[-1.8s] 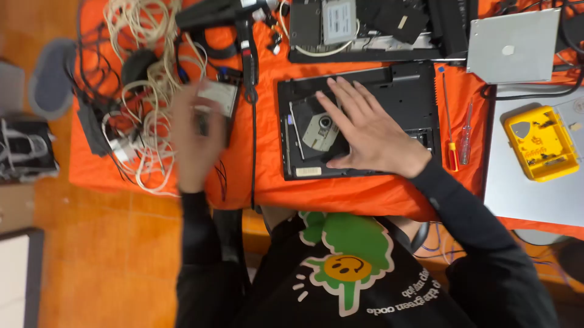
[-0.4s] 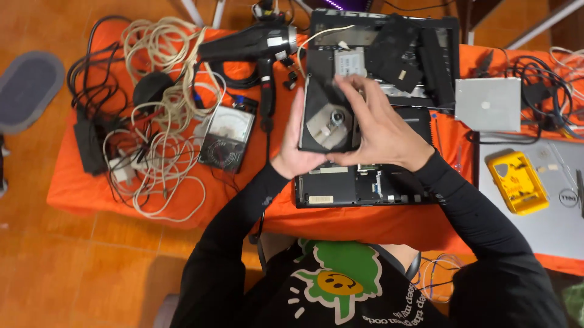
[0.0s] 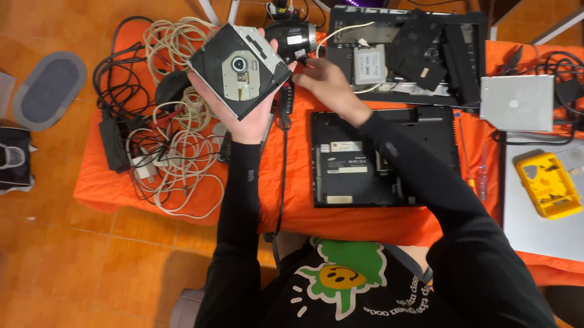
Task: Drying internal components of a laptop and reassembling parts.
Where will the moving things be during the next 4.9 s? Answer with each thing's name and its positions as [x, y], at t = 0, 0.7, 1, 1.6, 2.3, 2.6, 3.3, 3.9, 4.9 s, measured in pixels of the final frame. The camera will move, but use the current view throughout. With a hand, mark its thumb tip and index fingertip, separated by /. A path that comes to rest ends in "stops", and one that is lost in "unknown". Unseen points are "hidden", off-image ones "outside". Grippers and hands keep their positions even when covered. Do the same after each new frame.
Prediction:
black and silver laptop optical drive: [240, 71] [207, 60] [254, 57] [329, 64] [329, 69] [328, 66] [328, 69] [335, 71] [329, 67]
black hair dryer: [287, 40] [335, 19] [435, 54] [480, 94] [462, 101] [460, 98] [457, 100] stops
left hand: [190, 75]/[238, 29] [189, 82]/[184, 62] [235, 74]/[241, 51] [334, 88]/[323, 63] [336, 85]/[327, 65] [333, 84]/[321, 65] [334, 86]/[322, 66] [342, 87]/[332, 70] [337, 86]/[325, 72]
right hand: [297, 77]/[309, 59] [334, 68]/[350, 51] [417, 100]/[421, 85] [443, 136]/[443, 142] [431, 140]/[434, 136] [428, 140]/[430, 132] [427, 141]/[432, 133] stops

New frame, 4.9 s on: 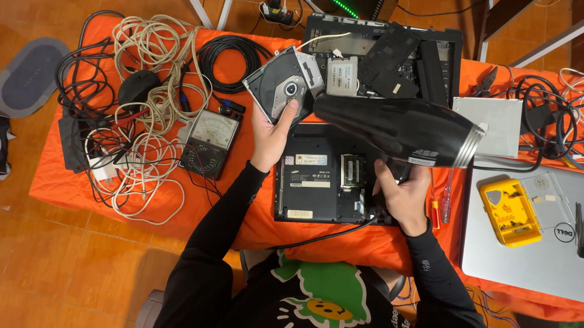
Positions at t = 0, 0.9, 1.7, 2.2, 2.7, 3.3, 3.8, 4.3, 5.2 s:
black and silver laptop optical drive: [284, 86] [311, 105] [316, 105] [302, 99] [281, 85] [282, 87] [285, 92] [294, 93] [292, 91]
black hair dryer: [403, 129] [417, 136] [428, 143] [397, 152] [378, 145] [402, 135] [402, 136] [395, 138] [398, 135]
left hand: [292, 104]/[281, 89] [286, 110]/[322, 101] [294, 122]/[310, 98] [284, 118]/[289, 112] [252, 104]/[284, 87] [260, 106]/[276, 86] [290, 110]/[280, 92] [287, 115]/[290, 91] [282, 113]/[288, 93]
right hand: [378, 163]/[387, 154] [386, 168]/[388, 169] [389, 172]/[389, 167] [371, 180]/[373, 182] [359, 178]/[363, 179] [377, 168]/[386, 163] [376, 170]/[383, 165] [370, 172]/[375, 174] [374, 170]/[377, 171]

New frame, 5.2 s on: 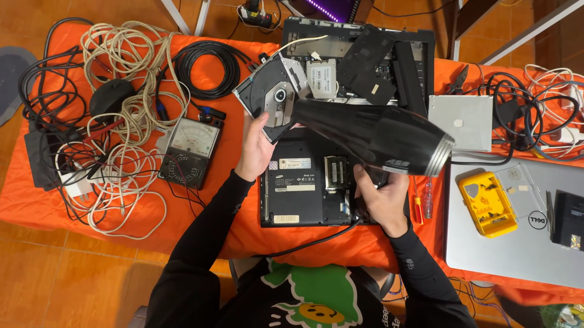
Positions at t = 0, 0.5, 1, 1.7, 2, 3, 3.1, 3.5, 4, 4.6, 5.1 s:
black and silver laptop optical drive: [273, 95] [274, 96] [274, 96] [279, 100] [279, 97] [270, 93] [275, 95] [289, 105] [295, 111] [291, 108] [290, 105]
black hair dryer: [379, 135] [382, 137] [381, 138] [384, 138] [379, 132] [383, 132] [384, 134] [397, 130] [399, 136] [388, 133] [386, 132]
left hand: [264, 117]/[269, 97] [265, 118]/[270, 98] [265, 118]/[270, 98] [271, 118]/[280, 97] [286, 123]/[277, 94] [278, 115]/[271, 97] [282, 116]/[275, 95] [284, 125]/[287, 101] [286, 131]/[290, 103] [285, 130]/[290, 103] [284, 125]/[295, 104]
right hand: [357, 170]/[361, 171] [358, 170]/[361, 169] [358, 170]/[361, 171] [360, 169]/[365, 167] [359, 167]/[365, 164] [361, 167]/[371, 160] [361, 167]/[370, 161] [368, 166]/[374, 160] [369, 166]/[370, 162] [365, 165]/[365, 166] [365, 165]/[364, 170]

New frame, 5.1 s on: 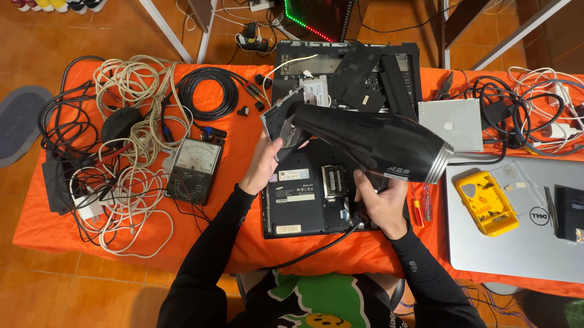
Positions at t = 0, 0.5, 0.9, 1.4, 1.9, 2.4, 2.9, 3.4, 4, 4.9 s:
black hair dryer: [376, 141] [379, 143] [379, 140] [379, 140] [381, 139] [389, 140] [392, 133] [387, 133] stops
right hand: [359, 174]/[359, 179] [359, 175]/[359, 178] [358, 173]/[360, 176] [357, 174]/[360, 175] [359, 173]/[363, 175] [362, 173]/[366, 169] [367, 167]/[373, 161] stops

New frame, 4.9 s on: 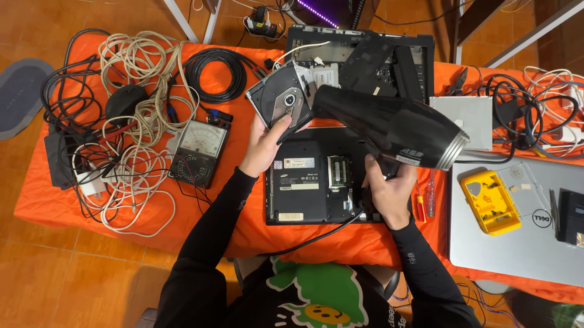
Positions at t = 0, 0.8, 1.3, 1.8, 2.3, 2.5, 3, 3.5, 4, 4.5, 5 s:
black and silver laptop optical drive: [283, 99] [287, 102] [289, 107] [294, 112] [297, 112] [293, 112] [293, 114] [296, 115] [299, 116] [296, 115] [287, 108]
black hair dryer: [392, 125] [392, 124] [397, 126] [398, 131] [400, 132] [396, 133] [400, 133] [402, 133] [404, 129] [396, 136] [386, 137]
left hand: [287, 120]/[286, 100] [291, 121]/[291, 101] [290, 122]/[292, 109] [290, 124]/[297, 108] [279, 116]/[300, 114] [276, 116]/[296, 111] [275, 117]/[299, 115] [282, 119]/[300, 116] [284, 123]/[302, 112] [284, 126]/[298, 106] [272, 124]/[294, 106]
right hand: [368, 157]/[377, 153] [368, 156]/[374, 156] [372, 158]/[377, 156] [370, 161]/[373, 161] [371, 163]/[372, 162] [369, 164]/[369, 166] [370, 162]/[371, 164] [372, 161]/[375, 161] [376, 160]/[380, 157] [369, 167]/[367, 171] [365, 167]/[367, 167]

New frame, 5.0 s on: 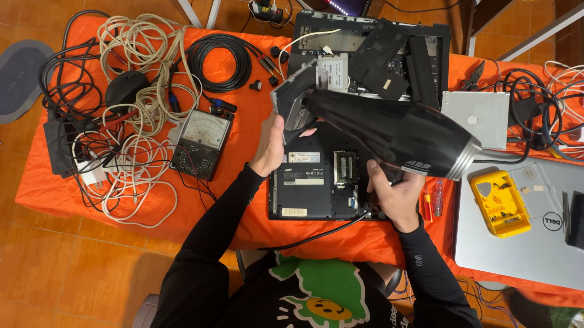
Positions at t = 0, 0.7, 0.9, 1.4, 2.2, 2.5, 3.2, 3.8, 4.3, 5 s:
black and silver laptop optical drive: [295, 100] [279, 88] [277, 89] [274, 87] [294, 95] [302, 103] [309, 110] [308, 110] [303, 106] [302, 109]
black hair dryer: [398, 133] [388, 128] [389, 128] [390, 127] [387, 136] [395, 135] [414, 129] [420, 128] [405, 135] [406, 134]
left hand: [279, 117]/[302, 98] [254, 109]/[282, 101] [253, 111]/[280, 106] [252, 108]/[279, 101] [270, 112]/[289, 109] [289, 120]/[307, 101] [294, 125]/[304, 96] stops
right hand: [374, 164]/[376, 164] [367, 164]/[372, 163] [369, 164]/[372, 166] [368, 165]/[372, 163] [366, 167]/[370, 168] [372, 166]/[374, 166] [384, 162]/[387, 157] [388, 159]/[394, 152] [379, 166]/[381, 163] [377, 165]/[379, 163]

